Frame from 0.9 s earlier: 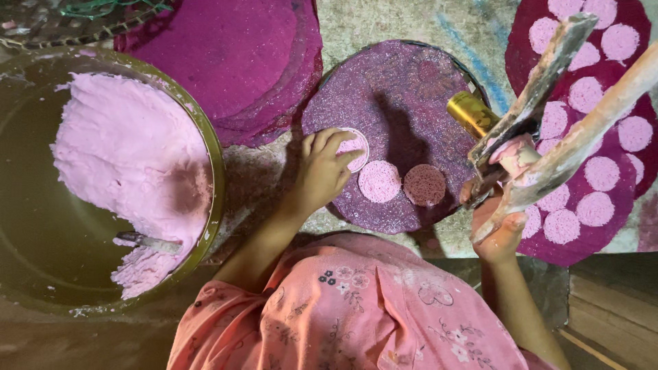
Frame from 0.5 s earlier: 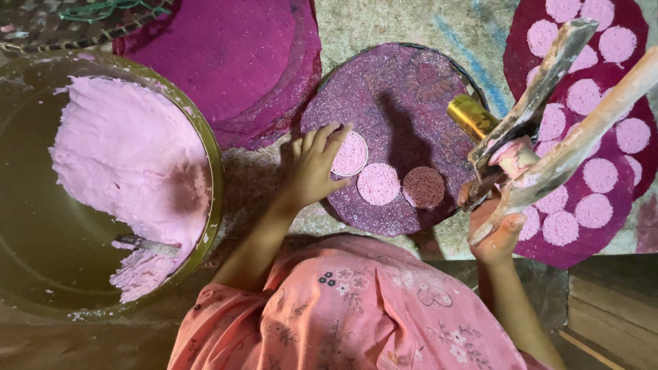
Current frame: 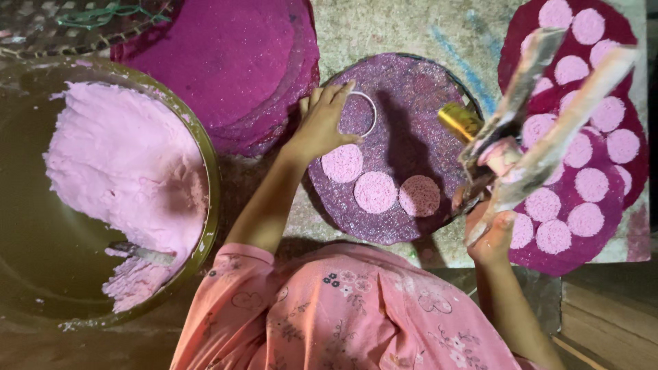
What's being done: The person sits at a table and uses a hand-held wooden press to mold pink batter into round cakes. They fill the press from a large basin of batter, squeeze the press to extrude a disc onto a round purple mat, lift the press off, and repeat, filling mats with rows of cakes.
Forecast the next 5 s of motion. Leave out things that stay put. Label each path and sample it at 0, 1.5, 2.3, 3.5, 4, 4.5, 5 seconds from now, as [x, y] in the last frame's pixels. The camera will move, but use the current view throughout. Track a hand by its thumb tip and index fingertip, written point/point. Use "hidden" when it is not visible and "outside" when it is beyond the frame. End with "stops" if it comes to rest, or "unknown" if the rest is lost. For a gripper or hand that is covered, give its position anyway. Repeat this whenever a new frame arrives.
wooden hand press with brass nozzle: [504, 156] [347, 83] [353, 73] [524, 135] [425, 281] [276, 367] [190, 234]
white ring mold: [355, 114] [348, 116] [348, 116] [379, 80] [384, 89] stops
left hand: [361, 142]/[350, 80] [263, 9]/[284, 30] outside/[299, 15] [391, 111]/[374, 44] [420, 306]/[439, 275] [237, 328]/[250, 317] [161, 278]/[180, 271]
right hand: [513, 221]/[485, 179] [375, 105]/[390, 123] [381, 94]/[390, 86] [516, 190]/[481, 177] [484, 289]/[497, 248] outside [203, 230]/[167, 230]

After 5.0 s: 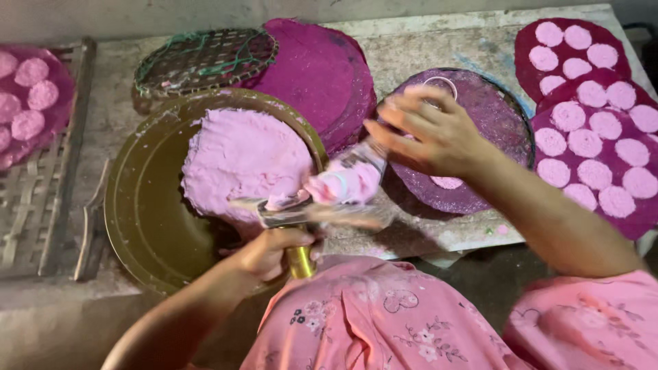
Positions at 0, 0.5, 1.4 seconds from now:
wooden hand press with brass nozzle: [319, 203] [301, 182] [279, 170]
left hand: [299, 243]/[310, 239] [296, 223]/[303, 210] [302, 178]/[275, 137]
right hand: [384, 141]/[373, 129] [324, 183]/[331, 151] [338, 192]/[331, 169]

